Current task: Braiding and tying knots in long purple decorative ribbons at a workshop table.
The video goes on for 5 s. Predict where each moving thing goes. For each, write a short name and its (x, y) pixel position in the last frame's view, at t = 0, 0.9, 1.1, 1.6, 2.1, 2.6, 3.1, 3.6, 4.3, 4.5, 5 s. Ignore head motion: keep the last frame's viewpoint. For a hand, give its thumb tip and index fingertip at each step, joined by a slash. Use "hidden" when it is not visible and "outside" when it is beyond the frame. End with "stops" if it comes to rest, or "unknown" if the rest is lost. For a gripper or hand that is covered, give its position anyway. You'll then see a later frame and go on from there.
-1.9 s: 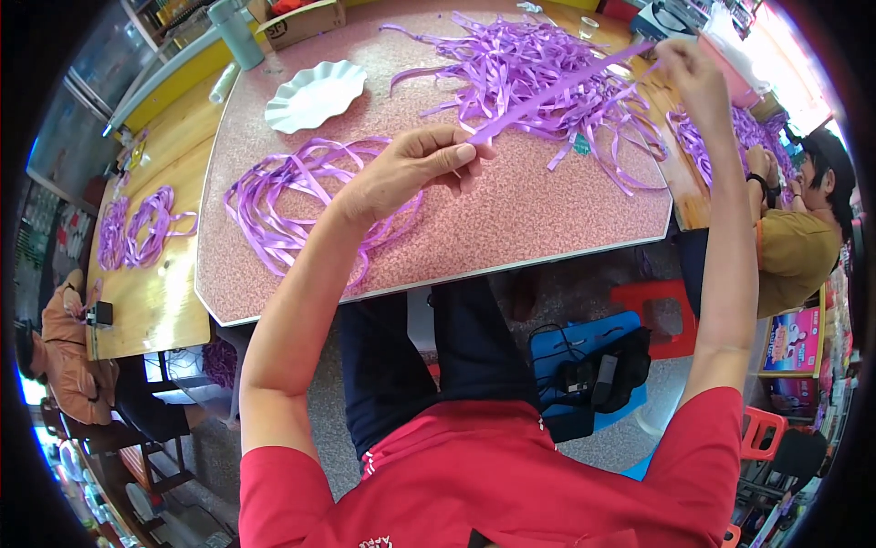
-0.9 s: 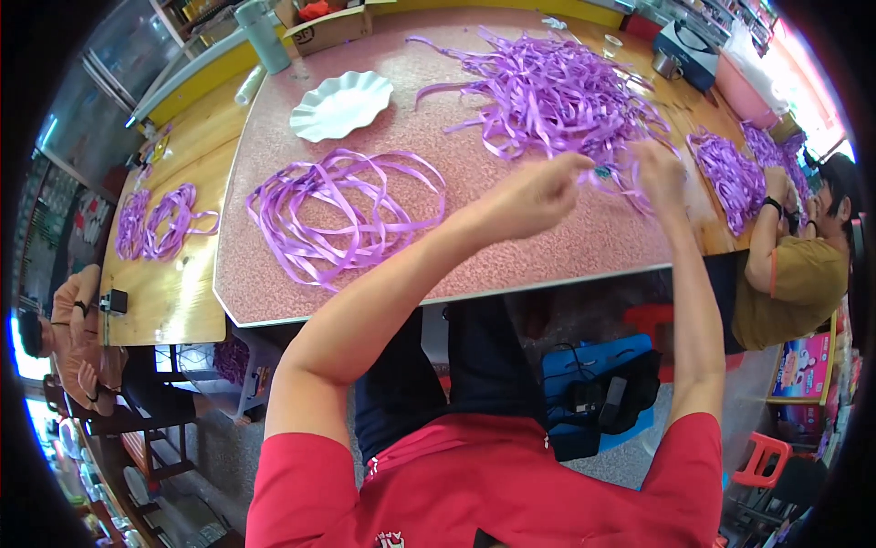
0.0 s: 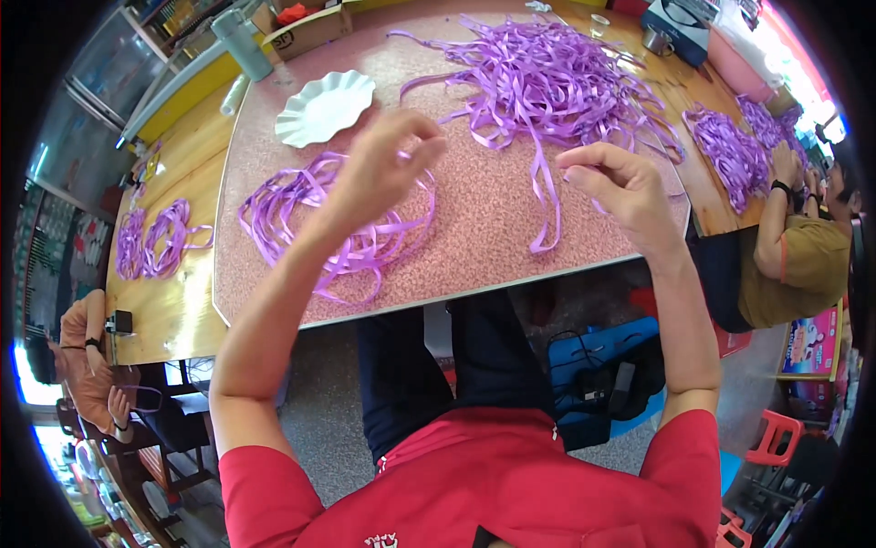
long purple satin ribbon: (569, 178) (523, 230) (520, 234) (492, 240) (488, 237) (479, 252) (476, 245) (482, 237) (488, 237) (501, 245) (496, 243)
left hand: (440, 141)/(429, 135) (492, 226)/(502, 245) (487, 235)/(498, 243) (469, 267)/(461, 261) (474, 269)/(476, 262) (451, 229)/(465, 240) (471, 254)/(469, 238) (478, 247)/(470, 234) (479, 252)/(471, 243) (472, 246)/(468, 242) (482, 253)/(475, 249)
right hand: (577, 172)/(566, 161) (513, 237)/(510, 225) (516, 239)/(510, 226) (511, 234)/(505, 225) (491, 242)/(486, 244) (492, 249)/(486, 244) (491, 249)/(483, 242) (496, 238)/(491, 238) (498, 248)/(494, 244) (497, 248)/(493, 240) (503, 251)/(497, 236)

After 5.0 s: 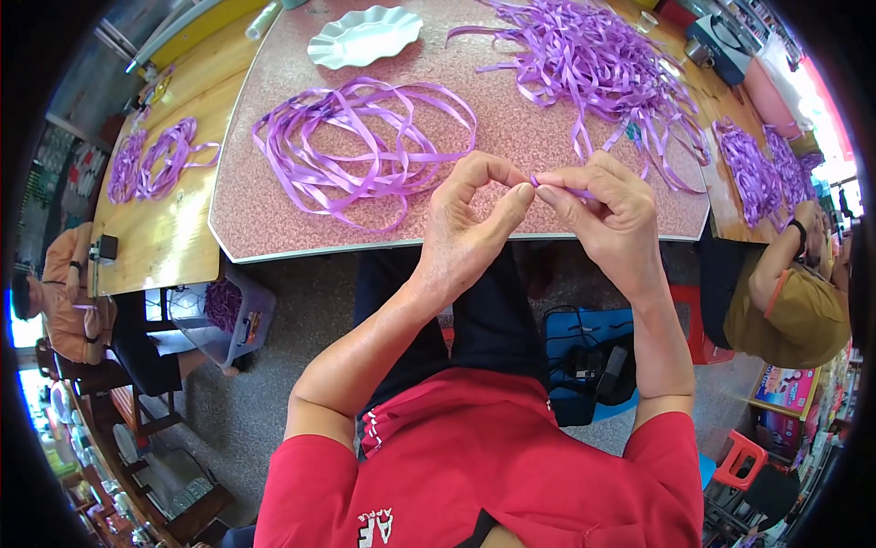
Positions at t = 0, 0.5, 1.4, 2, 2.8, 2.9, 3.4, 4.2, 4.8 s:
long purple satin ribbon: (545, 185) (558, 196) (538, 211) (510, 271) (650, 232) (646, 225) (531, 228) (473, 271) (482, 256)
left hand: (528, 193)/(520, 189) (532, 198)/(527, 197) (522, 223)/(520, 208) (487, 261)/(476, 269) (558, 277)/(567, 263) (538, 265)/(544, 256) (403, 279)/(409, 282) (449, 258)/(448, 268) (472, 251)/(464, 273)
right hand: (551, 194)/(549, 177) (552, 204)/(547, 185) (560, 213)/(558, 204) (530, 289)/(550, 281) (778, 199)/(758, 186) (783, 190)/(768, 177) (739, 155)/(730, 149) (509, 259)/(500, 250) (496, 261)/(493, 250)

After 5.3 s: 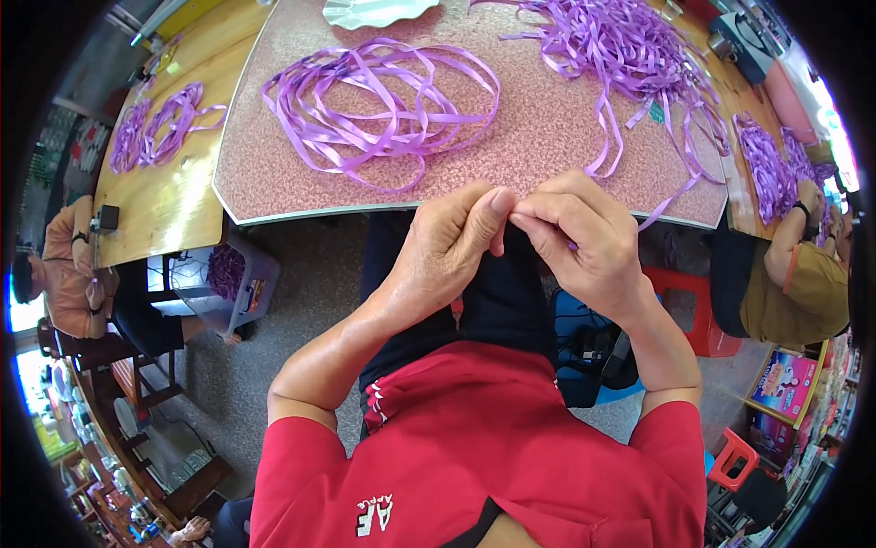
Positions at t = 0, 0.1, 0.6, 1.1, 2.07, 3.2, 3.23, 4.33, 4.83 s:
long purple satin ribbon: (515, 210) (512, 208) (531, 209) (523, 191) (511, 207) (522, 190) (522, 190) (534, 162) (529, 176)
left hand: (504, 197)/(500, 233) (505, 198)/(500, 225) (511, 223)/(508, 218) (507, 210)/(508, 197) (481, 182)/(504, 186) (515, 206)/(507, 192) (513, 206)/(506, 192) (518, 170)/(512, 157) (519, 188)/(514, 177)
right hand: (522, 217)/(527, 208) (523, 216)/(527, 205) (555, 191)/(542, 176) (529, 195)/(523, 198) (535, 205)/(530, 200) (536, 199)/(534, 202) (536, 198)/(533, 203) (547, 168)/(541, 172) (544, 180)/(543, 184)

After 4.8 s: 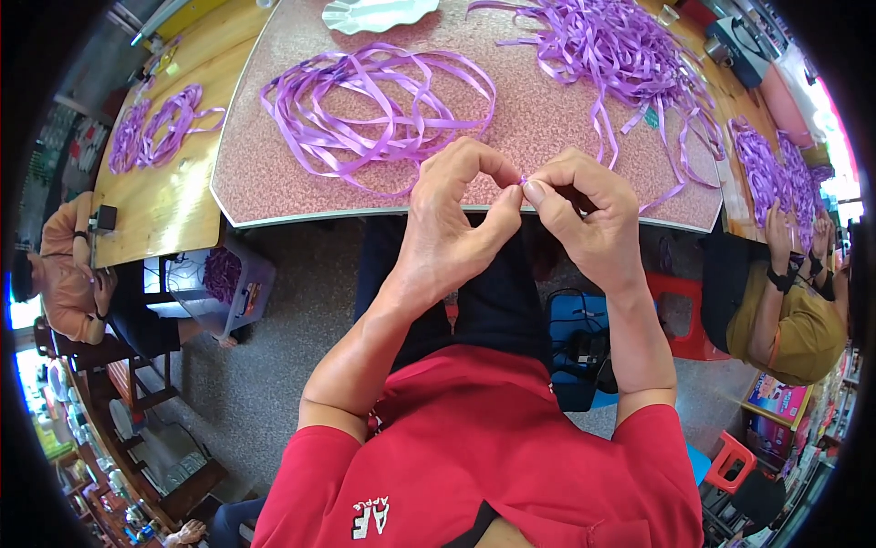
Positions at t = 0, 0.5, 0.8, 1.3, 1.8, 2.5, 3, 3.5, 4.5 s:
long purple satin ribbon: (523, 181) (529, 191) (532, 191) (522, 185) (518, 186) (498, 212) (508, 213) (507, 205) (512, 194)
left hand: (514, 193)/(508, 182) (489, 185)/(487, 178) (494, 191)/(495, 184) (509, 204)/(509, 180) (513, 200)/(514, 171) (471, 222)/(479, 209) (495, 232)/(486, 220) (503, 242)/(496, 198) (449, 170)/(442, 174)
right hand: (538, 185)/(537, 189) (522, 191)/(521, 177) (538, 194)/(533, 179) (538, 189)/(533, 175) (542, 193)/(536, 178) (527, 213)/(528, 204) (528, 212)/(530, 202) (534, 209)/(536, 196) (555, 240)/(535, 217)

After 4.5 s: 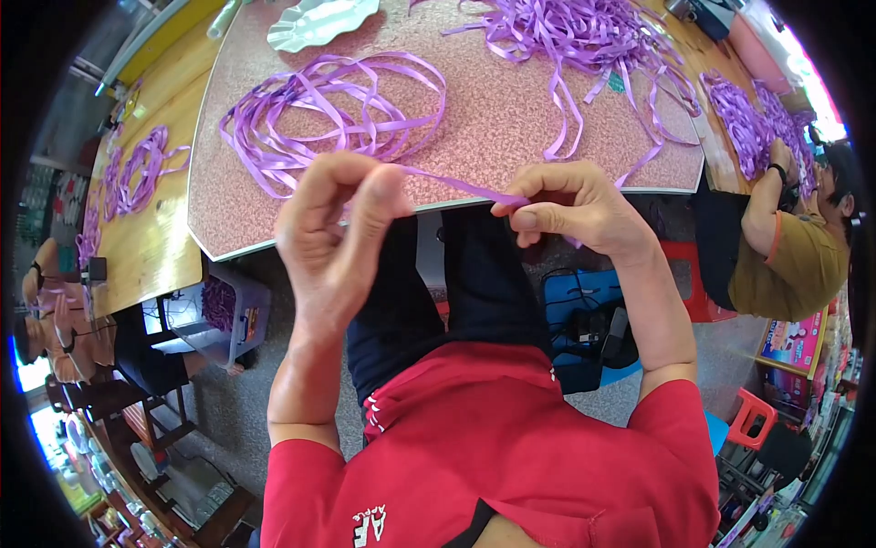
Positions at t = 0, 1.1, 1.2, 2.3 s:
long purple satin ribbon: (465, 188) (457, 256) (455, 255) (484, 127)
left hand: (391, 176)/(388, 180) (473, 239)/(473, 245) (469, 243)/(466, 249) (163, 189)/(162, 183)
right hand: (521, 226)/(498, 206) (491, 248)/(484, 221) (487, 254)/(480, 228) (680, 139)/(674, 133)

